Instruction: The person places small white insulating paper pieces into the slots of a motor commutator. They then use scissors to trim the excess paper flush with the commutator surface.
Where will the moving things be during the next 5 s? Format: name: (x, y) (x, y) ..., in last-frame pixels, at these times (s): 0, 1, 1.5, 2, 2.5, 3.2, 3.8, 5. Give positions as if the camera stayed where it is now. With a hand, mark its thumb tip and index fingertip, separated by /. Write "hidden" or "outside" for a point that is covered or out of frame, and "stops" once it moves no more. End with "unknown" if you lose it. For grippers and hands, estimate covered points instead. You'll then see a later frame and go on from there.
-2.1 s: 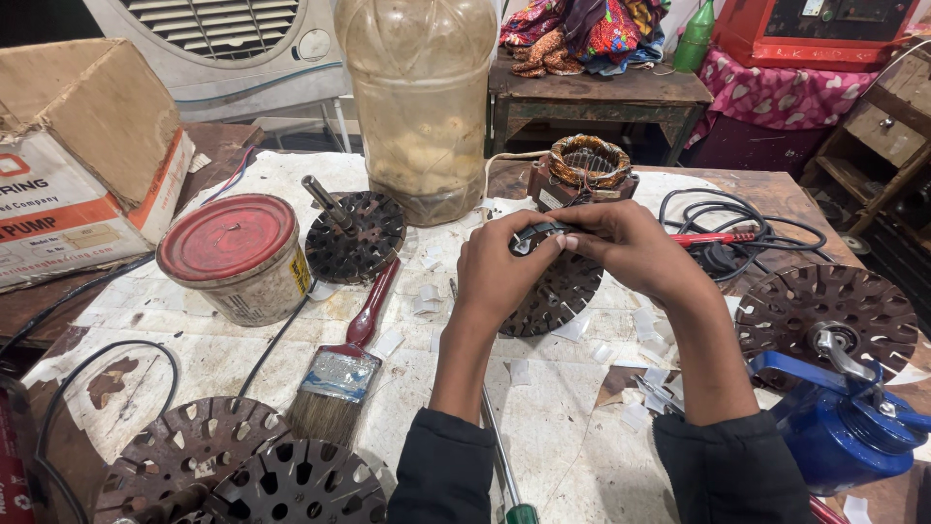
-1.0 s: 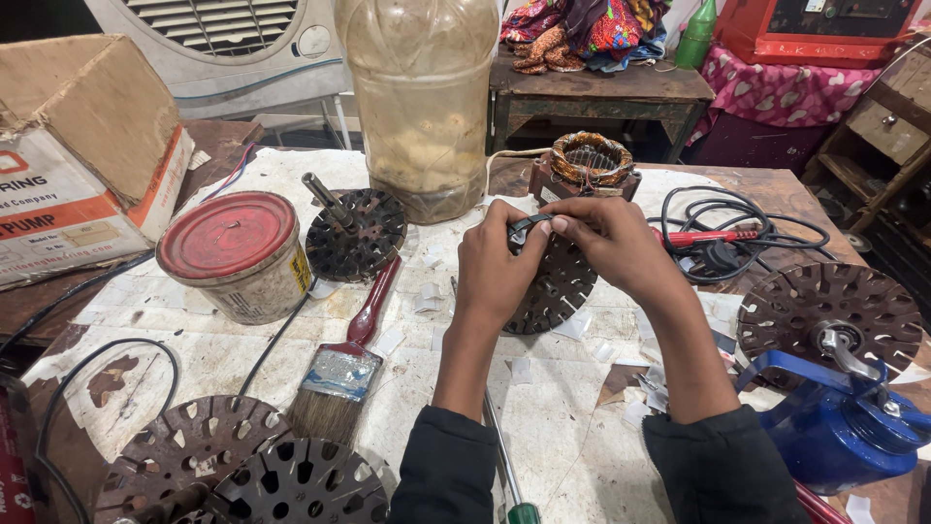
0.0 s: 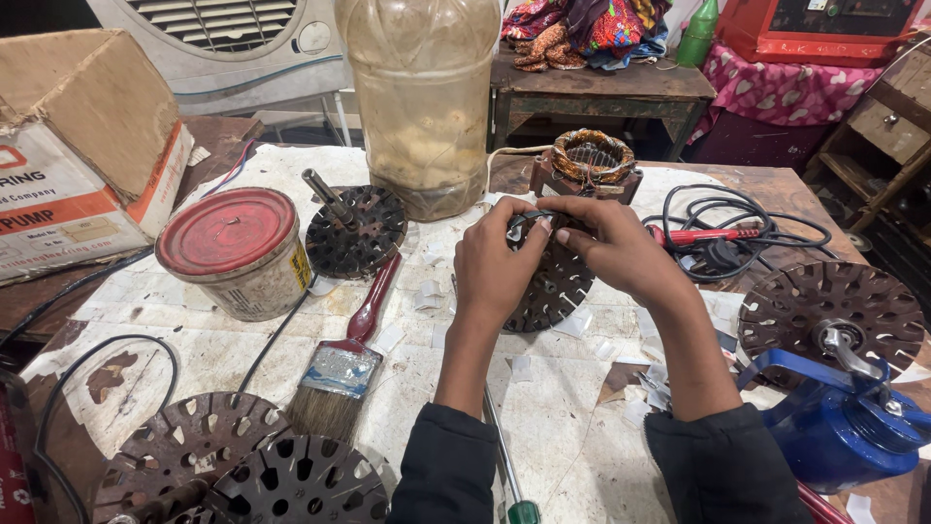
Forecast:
slotted dark metal motor disc with shaft: (537, 274) (527, 271) (528, 270) (529, 271) (528, 269) (528, 271) (527, 271) (512, 281)
small white insulating paper piece: hidden (587, 296) (574, 241) (551, 218) (526, 213) (532, 213) (530, 215) (530, 226)
left hand: (544, 222)/(529, 215) (481, 204)/(493, 206) (501, 216)/(512, 197) (545, 217)/(539, 211) (520, 209)/(521, 206) (530, 206)/(525, 213) (529, 209)/(523, 213) (521, 232)/(490, 217)
right hand: (556, 239)/(539, 207) (593, 297)/(603, 289) (576, 233)/(574, 235) (559, 211)/(553, 208) (530, 245)/(525, 195) (538, 242)/(542, 212) (533, 234)/(541, 219) (541, 223)/(540, 226)

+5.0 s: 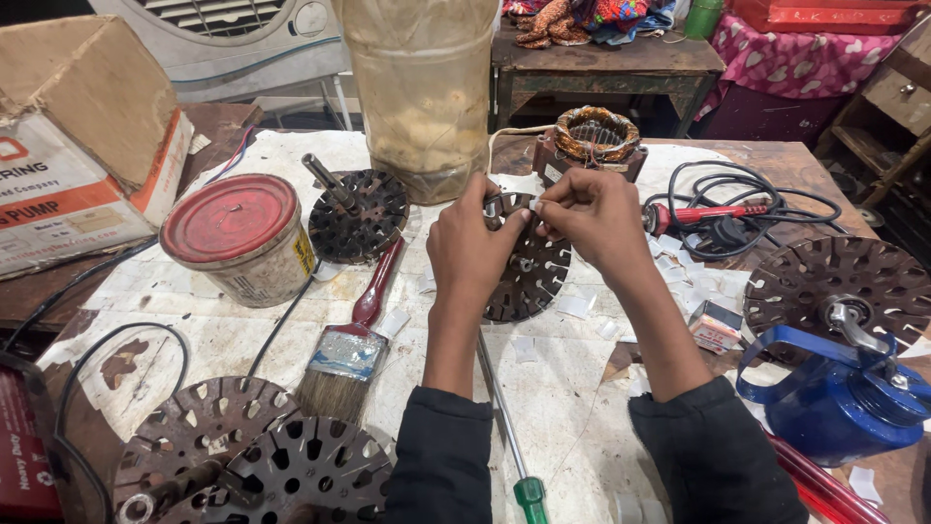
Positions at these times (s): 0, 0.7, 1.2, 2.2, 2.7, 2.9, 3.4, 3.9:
slotted dark metal motor disc with shaft: (516, 263) (520, 265) (529, 263) (538, 272) (542, 269) stops
left hand: (525, 213)/(493, 198) (505, 192)/(498, 206) (514, 188)/(513, 189) (528, 196)/(525, 201) stops
right hand: (544, 204)/(544, 207) (549, 203)/(546, 206) (542, 202)/(545, 211) (547, 203)/(554, 214) (550, 205)/(562, 214) stops

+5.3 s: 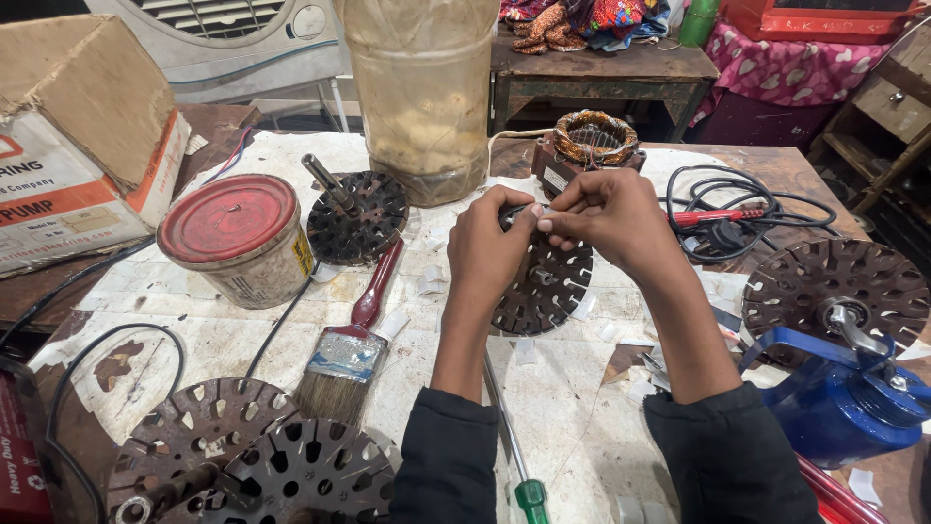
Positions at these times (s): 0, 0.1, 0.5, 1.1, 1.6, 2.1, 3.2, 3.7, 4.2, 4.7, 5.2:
left hand: (536, 208)/(525, 206) (537, 207)/(524, 205) (527, 210)/(507, 208) (525, 217)/(511, 217) (529, 217)/(512, 217) (527, 215)/(507, 215) (528, 213)/(506, 216) (512, 201)/(509, 217) (515, 200)/(510, 216) (540, 224)/(520, 218) (544, 224)/(517, 222)

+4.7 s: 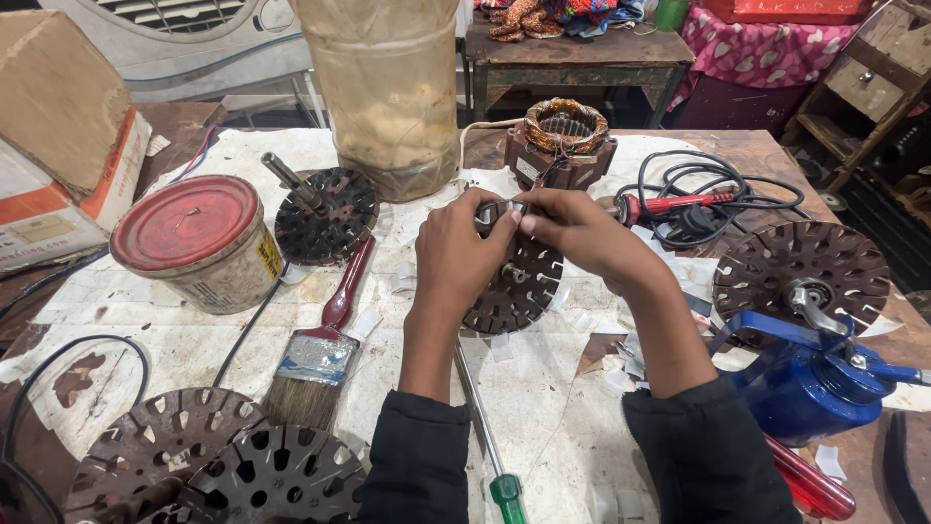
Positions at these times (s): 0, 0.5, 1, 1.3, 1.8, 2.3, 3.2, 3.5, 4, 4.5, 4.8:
left hand: (515, 215)/(495, 209) (519, 214)/(493, 212) (519, 212)/(492, 210) (515, 213)/(485, 207) (515, 213)/(482, 206) (518, 211)/(487, 207) (496, 189)/(496, 198) stops
right hand: (522, 222)/(515, 204) (528, 206)/(522, 206) (526, 201)/(523, 202) stops

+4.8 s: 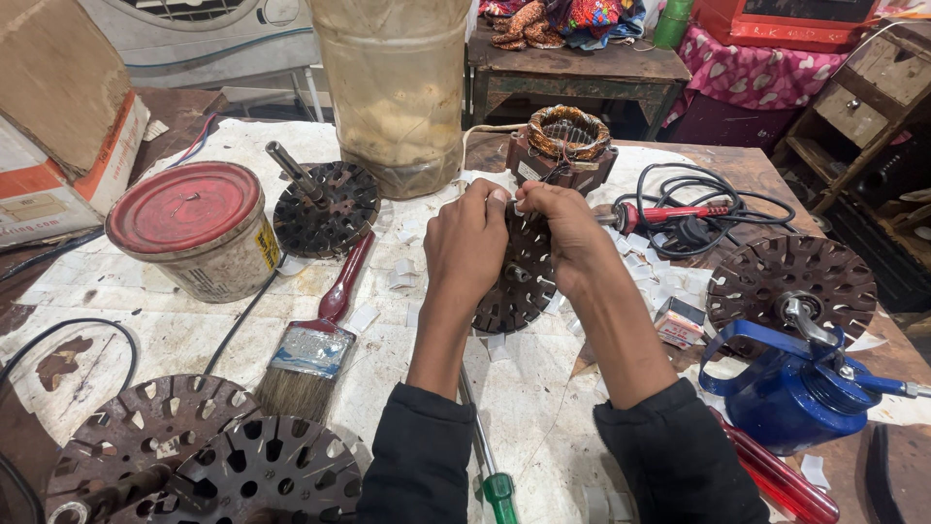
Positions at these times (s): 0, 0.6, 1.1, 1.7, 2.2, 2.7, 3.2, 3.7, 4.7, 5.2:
slotted dark metal motor disc with shaft: (512, 271) (511, 270) (510, 270) (509, 278) (515, 286) stops
small white insulating paper piece: (519, 207) (524, 203) (522, 208) (520, 214) (526, 225) (526, 223) (527, 224) (526, 223) hidden hidden
left hand: (497, 191)/(497, 200) (514, 196)/(495, 201) (513, 202)/(486, 203) (489, 192)/(482, 208) (516, 211)/(508, 217) (513, 214)/(509, 215) (516, 214)/(511, 215) (515, 213)/(511, 215) (537, 216)/(526, 226) (481, 191)/(497, 216)
right hand: (524, 202)/(520, 191) (528, 221)/(516, 194) (525, 226)/(513, 198) (545, 201)/(525, 210) (548, 220)/(535, 218) (541, 215)/(530, 215) (542, 215)/(529, 215) (538, 219)/(529, 223) (552, 274)/(533, 262) (537, 269)/(530, 258)

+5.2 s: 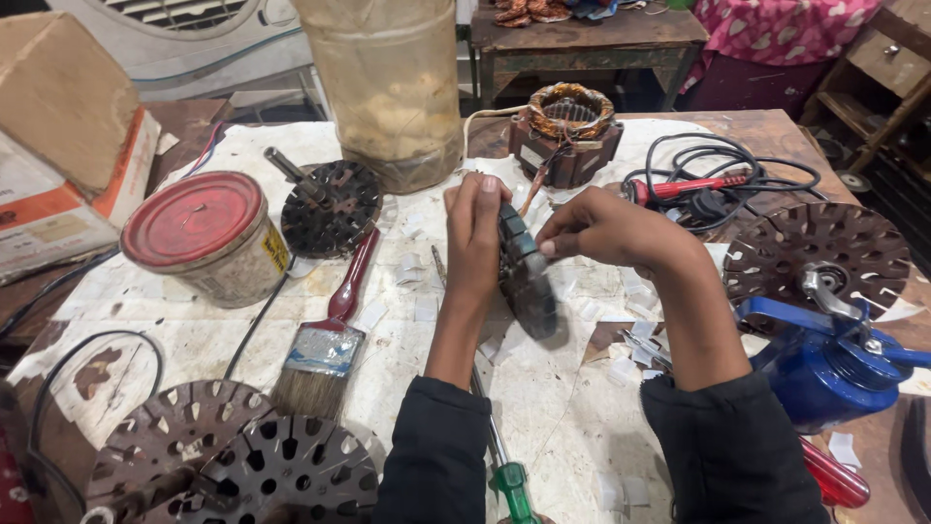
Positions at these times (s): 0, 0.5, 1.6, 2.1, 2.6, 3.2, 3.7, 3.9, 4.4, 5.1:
slotted dark metal motor disc with shaft: (525, 272) (532, 268) (509, 274) (521, 271) (534, 273) (536, 265) (550, 249) stops
left hand: (485, 180)/(504, 203) (502, 179)/(519, 199) (477, 174)/(502, 203) (488, 175)/(510, 202) (503, 173)/(523, 203) (491, 171)/(511, 196) (508, 172)/(506, 192) (505, 173)/(501, 195) (498, 173)/(508, 200) (518, 193)/(533, 175)
right hand: (550, 253)/(543, 243) (534, 201)/(528, 201) (510, 217)/(505, 216) (519, 217)/(518, 221) (544, 213)/(532, 212) (538, 200)/(534, 205) (553, 180)/(538, 179) (589, 162)/(574, 162) (612, 257)/(612, 244) (572, 174)/(565, 177)

